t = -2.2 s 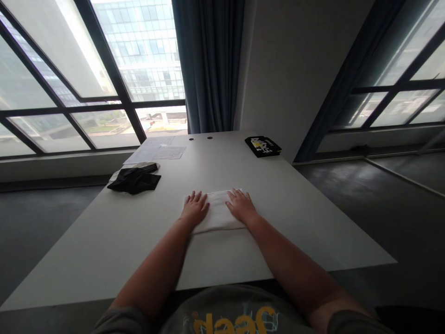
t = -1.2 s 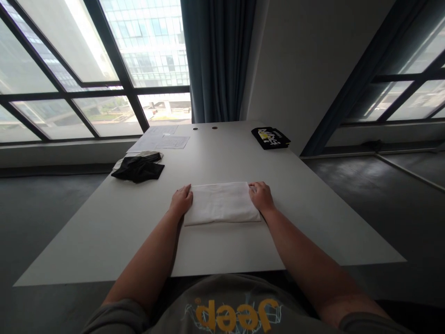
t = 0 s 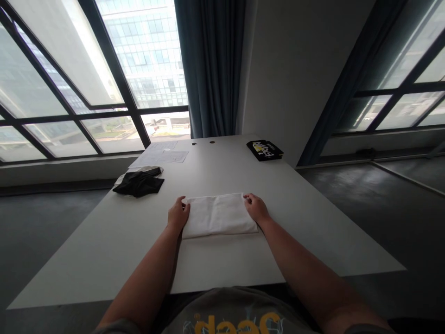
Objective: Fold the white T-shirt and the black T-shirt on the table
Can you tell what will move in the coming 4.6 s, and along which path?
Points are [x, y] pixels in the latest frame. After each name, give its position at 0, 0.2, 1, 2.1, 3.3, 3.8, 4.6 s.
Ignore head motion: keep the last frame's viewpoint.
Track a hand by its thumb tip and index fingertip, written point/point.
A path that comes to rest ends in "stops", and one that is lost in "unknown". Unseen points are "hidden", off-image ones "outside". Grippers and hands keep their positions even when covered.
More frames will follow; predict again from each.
left hand: [188, 203]/[185, 197] [188, 203]/[186, 199] [187, 204]/[185, 197] [187, 204]/[187, 197] [187, 205]/[187, 199] [187, 204]/[185, 203] [187, 203]/[185, 207]
right hand: [247, 200]/[244, 197] [247, 200]/[243, 197] [248, 201]/[244, 195] [244, 201]/[244, 201] [240, 213]/[234, 206] stops

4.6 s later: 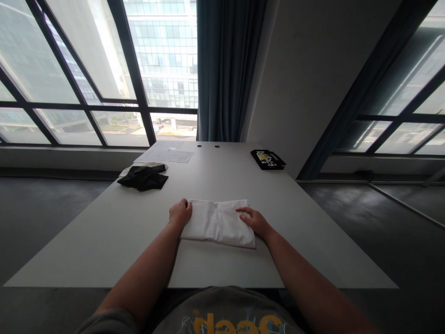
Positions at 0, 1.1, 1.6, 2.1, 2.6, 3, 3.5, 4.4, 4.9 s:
left hand: [190, 203]/[188, 206] [190, 214]/[191, 209] stops

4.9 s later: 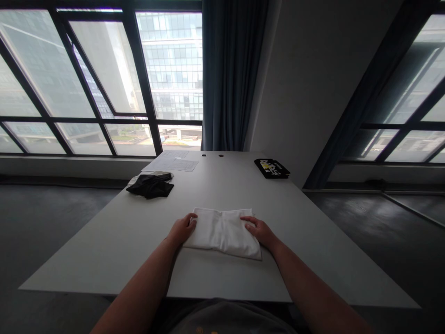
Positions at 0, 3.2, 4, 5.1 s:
folded white T-shirt: [222, 232] [274, 164] stops
left hand: [194, 221]/[196, 218] [202, 208]/[203, 208] [180, 195]/[179, 189] [160, 191]/[153, 187]
right hand: [245, 225]/[241, 219] [283, 176]/[289, 174] [266, 189]/[266, 187] [250, 199]/[247, 195]

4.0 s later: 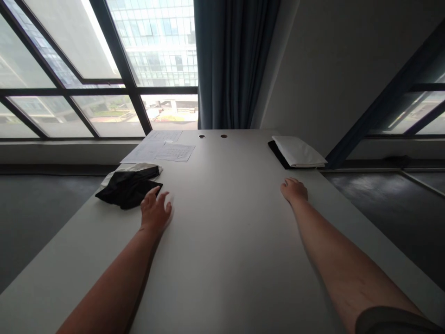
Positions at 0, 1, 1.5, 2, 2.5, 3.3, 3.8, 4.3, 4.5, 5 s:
black Nike T-shirt: [129, 187] [129, 187] [130, 186] [132, 185] [181, 197] [208, 200] [207, 201] [204, 210] [209, 221] [213, 222]
left hand: [168, 205]/[167, 195] [141, 197]/[131, 193] unknown
right hand: [284, 186]/[284, 181] [264, 202]/[260, 195] [264, 202]/[259, 196] [264, 203]/[259, 196] [265, 200]/[259, 195] [244, 215]/[238, 204] [253, 216]/[242, 207] [250, 217]/[246, 214] [255, 214]/[253, 214] [240, 247]/[233, 229]

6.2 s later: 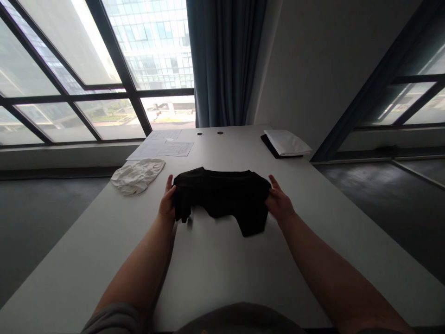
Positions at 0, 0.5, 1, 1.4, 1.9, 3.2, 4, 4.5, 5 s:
black Nike T-shirt: [221, 193] [224, 198] [226, 197] [244, 196] [250, 194] [224, 218] [233, 209] [228, 209] [226, 209]
left hand: [176, 186]/[173, 175] [206, 207]/[201, 184] [207, 206]/[209, 188] [216, 220]/[217, 195] [206, 208]/[211, 204] [203, 214]/[200, 201] [184, 189]/[180, 185] [168, 190]/[167, 186] [203, 202]/[203, 203]
right hand: [269, 188]/[267, 175] [254, 194]/[248, 186] [232, 203]/[228, 197] [259, 193]/[260, 189] [241, 200]/[242, 191] [214, 213]/[208, 207] [274, 190]/[274, 189] [272, 191]/[274, 187] [243, 207]/[239, 196]

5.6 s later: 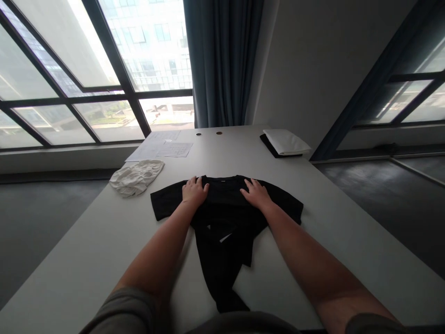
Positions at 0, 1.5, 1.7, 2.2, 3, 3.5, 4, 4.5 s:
black Nike T-shirt: [224, 219] [219, 207] [219, 206] [218, 206] [221, 206] [222, 196] [222, 192] [220, 192]
left hand: [207, 185]/[200, 179] [176, 188]/[172, 182] [177, 187]/[173, 181] [177, 187]/[174, 181] [179, 186]/[175, 180] [183, 169]/[180, 166] [206, 216]/[215, 204] [179, 223]/[185, 222]
right hand: [242, 190]/[246, 181] [270, 175]/[269, 174] [268, 173]/[268, 170] [255, 185]/[254, 181] [256, 181]/[261, 175] [265, 168]/[264, 166] [244, 217]/[238, 210] [261, 203]/[258, 204]

